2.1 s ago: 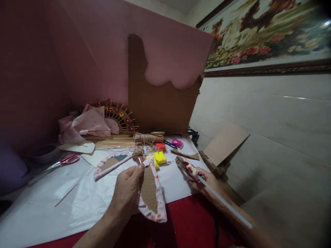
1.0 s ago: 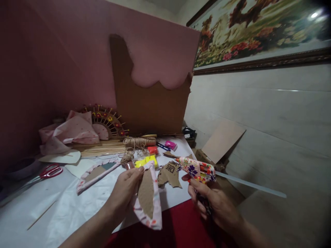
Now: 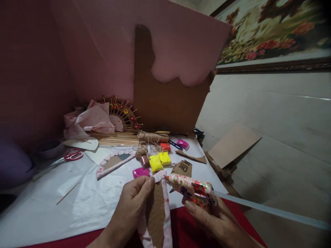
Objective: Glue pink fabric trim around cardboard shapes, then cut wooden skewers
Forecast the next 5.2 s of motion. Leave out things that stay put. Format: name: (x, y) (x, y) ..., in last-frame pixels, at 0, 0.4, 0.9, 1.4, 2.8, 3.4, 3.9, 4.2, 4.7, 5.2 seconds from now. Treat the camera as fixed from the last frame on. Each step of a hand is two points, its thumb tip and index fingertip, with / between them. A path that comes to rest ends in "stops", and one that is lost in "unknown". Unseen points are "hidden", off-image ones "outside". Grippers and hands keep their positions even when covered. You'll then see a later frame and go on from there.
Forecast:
cardboard half-circle with pink fabric trim: (156, 211) (156, 213) (156, 212) (156, 212) (156, 212) (158, 214) (159, 214) (160, 214) (158, 218) (157, 217)
floral hot glue gun: (192, 189) (191, 190) (191, 191) (192, 194) (196, 192) (187, 200) (183, 193) (184, 190) (185, 186) (183, 186)
left hand: (158, 179)/(155, 193) (158, 181)/(155, 195) (158, 179)/(156, 193) (159, 181)/(157, 194) (157, 179)/(155, 194) (158, 179)/(164, 190) unknown
right hand: (188, 198)/(178, 185) (185, 200)/(176, 189) (192, 229)/(186, 205) (186, 206)/(183, 189) (189, 204)/(182, 197) (189, 246)/(179, 218) (176, 205)/(166, 204) (177, 199)/(164, 186) (185, 199)/(184, 207) (179, 198)/(173, 202)

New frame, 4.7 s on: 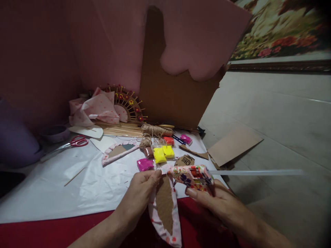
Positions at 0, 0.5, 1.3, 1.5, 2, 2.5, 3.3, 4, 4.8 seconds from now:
cardboard half-circle with pink fabric trim: (165, 205) (164, 204) (165, 205) (164, 205) (165, 207) (164, 208) (163, 212) (161, 206) (162, 196)
floral hot glue gun: (191, 177) (190, 177) (191, 179) (191, 180) (191, 179) (190, 180) (185, 183) (198, 167) (187, 171)
left hand: (166, 171)/(169, 188) (167, 170)/(169, 187) (166, 171)/(167, 189) (166, 171)/(167, 189) (167, 172)/(171, 189) (166, 171)/(175, 185) (167, 172)/(169, 190) (160, 163)/(170, 183) (162, 164)/(167, 175)
right hand: (191, 189)/(189, 196) (186, 187)/(179, 191) (187, 189)/(177, 187) (188, 191)/(179, 188) (189, 191)/(187, 197) (186, 192)/(185, 199) (188, 198)/(189, 208) (202, 175)/(195, 187) (194, 176)/(190, 172)

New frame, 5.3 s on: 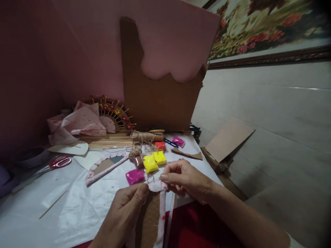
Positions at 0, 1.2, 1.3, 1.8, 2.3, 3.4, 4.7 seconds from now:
cardboard half-circle with pink fabric trim: (151, 215) (148, 213) (148, 212) (148, 212) (146, 211) (151, 227) (154, 218)
right hand: (160, 175)/(167, 185) (194, 199)/(168, 175) (193, 201)/(167, 177) (197, 247)/(171, 195) (171, 240)/(161, 227) (159, 193)/(154, 184) (162, 186)/(158, 175)

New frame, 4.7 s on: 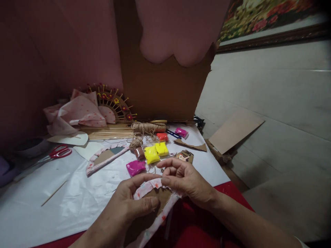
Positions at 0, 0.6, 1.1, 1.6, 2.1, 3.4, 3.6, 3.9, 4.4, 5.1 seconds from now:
cardboard half-circle with pink fabric trim: (153, 212) (152, 210) (151, 217) (151, 212) (146, 212) (150, 207) (147, 199) (150, 201) (153, 204) (161, 187)
left hand: (164, 200)/(163, 178) (165, 196)/(161, 177) (169, 202)/(163, 185) (165, 201)/(158, 186) (162, 193)/(155, 180) (157, 187)/(155, 176) (155, 185)/(150, 174) (145, 173)/(157, 178) (151, 178)/(154, 184) (145, 172)/(161, 178)
right hand: (161, 179)/(159, 167) (168, 174)/(161, 162) (157, 194)/(154, 172) (176, 180)/(156, 177) (169, 234)/(160, 203) (173, 185)/(177, 170) (167, 177)/(167, 166) (158, 185)/(157, 184) (160, 189)/(158, 184) (172, 172)/(171, 176)

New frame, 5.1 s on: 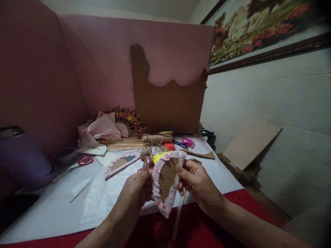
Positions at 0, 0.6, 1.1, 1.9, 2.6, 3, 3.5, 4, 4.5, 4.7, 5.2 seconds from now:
cardboard half-circle with pink fabric trim: (167, 180) (167, 171) (165, 173) (168, 176) (168, 177) (167, 176) (167, 174) (163, 170) (150, 162) (153, 164) (148, 163)
left hand: (154, 165)/(167, 172) (156, 168)/(171, 170) (163, 178)/(167, 191) (165, 181)/(171, 194) (166, 181)/(172, 190) (165, 180)/(169, 192) (165, 179)/(170, 191) (157, 172)/(161, 182) (150, 165)/(148, 171) (153, 166)/(151, 175) (150, 166)/(148, 168)
right hand: (175, 166)/(176, 172) (176, 167)/(172, 173) (171, 185)/(168, 177) (181, 170)/(175, 188) (174, 171)/(172, 186) (168, 183)/(166, 183) (183, 165)/(172, 187) (214, 142)/(189, 149) (187, 153)/(191, 158) (186, 154)/(190, 164) (176, 163)/(177, 167)

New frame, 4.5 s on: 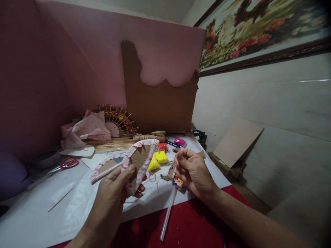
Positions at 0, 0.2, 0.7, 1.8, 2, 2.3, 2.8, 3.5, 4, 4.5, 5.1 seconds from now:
cardboard half-circle with pink fabric trim: (140, 163) (143, 165) (138, 164) (141, 167) (141, 168) (142, 167) (144, 171) (147, 170) (148, 172) (150, 174) (157, 178)
left hand: (140, 166)/(138, 173) (143, 167)/(141, 176) (140, 168)/(139, 170) (141, 169)/(140, 177) (141, 169)/(140, 179) (141, 169)/(141, 178) (143, 171)/(142, 182) (145, 172)/(144, 183) (146, 174)/(145, 186) (148, 175)/(148, 187) (154, 180)/(153, 192)
right hand: (178, 153)/(182, 158) (177, 153)/(181, 164) (167, 164)/(168, 167) unknown

